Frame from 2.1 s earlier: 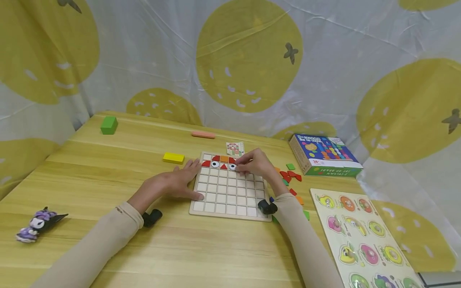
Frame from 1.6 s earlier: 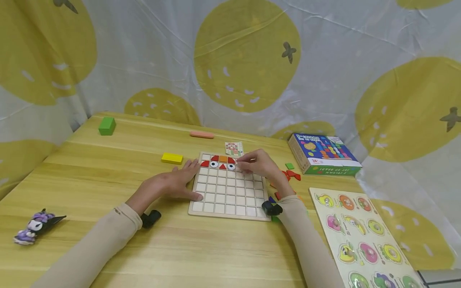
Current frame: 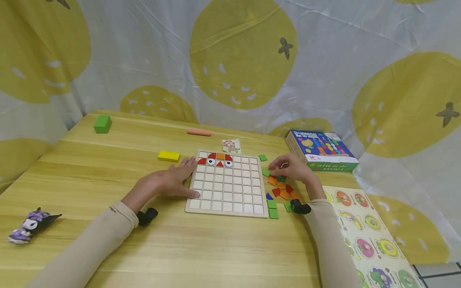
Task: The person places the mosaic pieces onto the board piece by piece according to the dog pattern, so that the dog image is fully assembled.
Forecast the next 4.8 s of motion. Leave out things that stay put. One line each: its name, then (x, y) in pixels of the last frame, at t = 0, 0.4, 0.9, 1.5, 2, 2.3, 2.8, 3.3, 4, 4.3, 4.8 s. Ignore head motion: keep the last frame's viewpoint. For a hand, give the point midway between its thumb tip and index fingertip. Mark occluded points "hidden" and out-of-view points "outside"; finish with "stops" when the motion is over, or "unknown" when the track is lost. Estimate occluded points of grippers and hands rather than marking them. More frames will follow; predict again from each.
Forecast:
red quarter-circle tile: (279, 169) (276, 170) (271, 169) (240, 165) stops
right hand: (265, 171) (269, 175) (266, 172) (237, 166) (232, 164) (233, 166) (230, 165) (228, 165) (261, 164) (264, 172) (264, 174)

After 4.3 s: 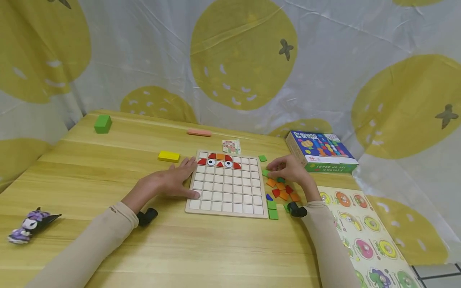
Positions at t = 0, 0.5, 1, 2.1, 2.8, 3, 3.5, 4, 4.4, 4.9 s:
green square tile: (266, 172) (266, 172) (266, 171) (208, 169) (200, 168) stops
right hand: (264, 172) (264, 175) (264, 170) (207, 166) (197, 166) (197, 166) (200, 168) (248, 166) (267, 165) (273, 170)

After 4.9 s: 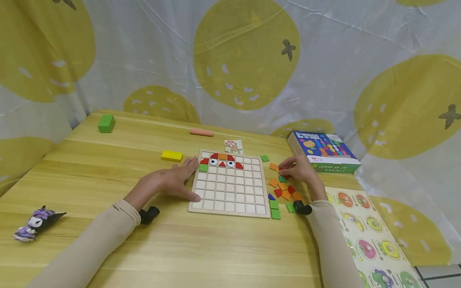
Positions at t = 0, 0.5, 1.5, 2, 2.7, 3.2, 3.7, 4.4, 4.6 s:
red quarter-circle tile: (283, 173) (280, 173) (225, 173) (214, 169) stops
right hand: (275, 170) (275, 172) (219, 172) (207, 166) (210, 168) (238, 164) (266, 166) (284, 171) (287, 173)

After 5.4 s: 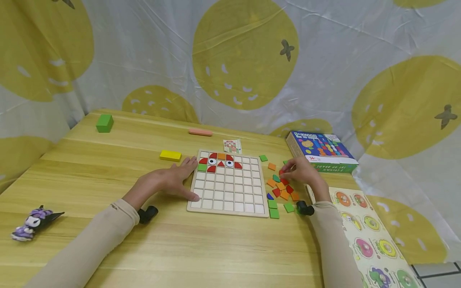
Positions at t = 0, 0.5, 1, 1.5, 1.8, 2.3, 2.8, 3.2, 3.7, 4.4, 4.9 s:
red quarter-circle tile: (282, 173) (256, 170) (231, 170) stops
green square tile: (263, 158) (263, 158) (263, 158) (263, 158) (263, 158) (263, 158) (263, 157) (264, 162) (264, 164) (240, 171) (239, 172)
right hand: (277, 175) (251, 168) (226, 169) (225, 169) (227, 168) (261, 162) (261, 159) (259, 164) (259, 163) (237, 169) (235, 169)

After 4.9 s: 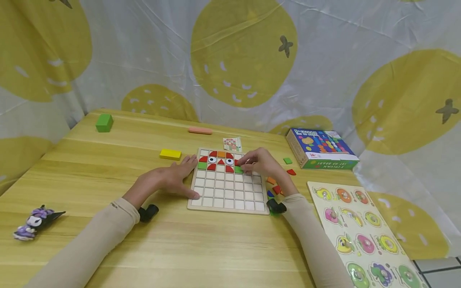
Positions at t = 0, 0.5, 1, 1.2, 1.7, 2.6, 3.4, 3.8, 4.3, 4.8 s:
red quarter-circle tile: hidden hidden hidden hidden hidden (281, 166) (274, 164) (273, 164) (273, 164) (269, 161)
blue triangle tile: (270, 194) (270, 194) (270, 194) (268, 183) (264, 155) stops
green square tile: (273, 201) (273, 201) (273, 201) (270, 189) (265, 160) stops
green square tile: (275, 211) (275, 211) (273, 210) (270, 196) (265, 165) stops
green square tile: hidden hidden hidden (290, 202) (290, 202) (273, 175) (269, 171) stops
bunch of orange and mixed-color tiles: (275, 186) (275, 186) (275, 186) (280, 179) (289, 178) (283, 164) (278, 162) stops
right hand: (235, 167) (252, 165) (272, 212) (267, 200) (263, 168) (273, 177) (269, 163) (269, 164) (268, 166) (264, 162)

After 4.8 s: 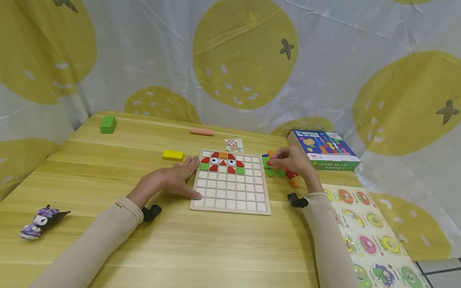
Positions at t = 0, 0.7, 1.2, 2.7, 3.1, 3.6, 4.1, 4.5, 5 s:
red quarter-circle tile: (271, 162) (209, 170) (203, 172) stops
red quarter-circle tile: (290, 174) (290, 174) (290, 174) (290, 174) (289, 174) (289, 170) (263, 168) (234, 169) (219, 174)
right hand: (266, 162) (205, 168) (200, 170) (284, 175) (286, 176) (284, 175) (259, 170) (229, 172) (214, 173)

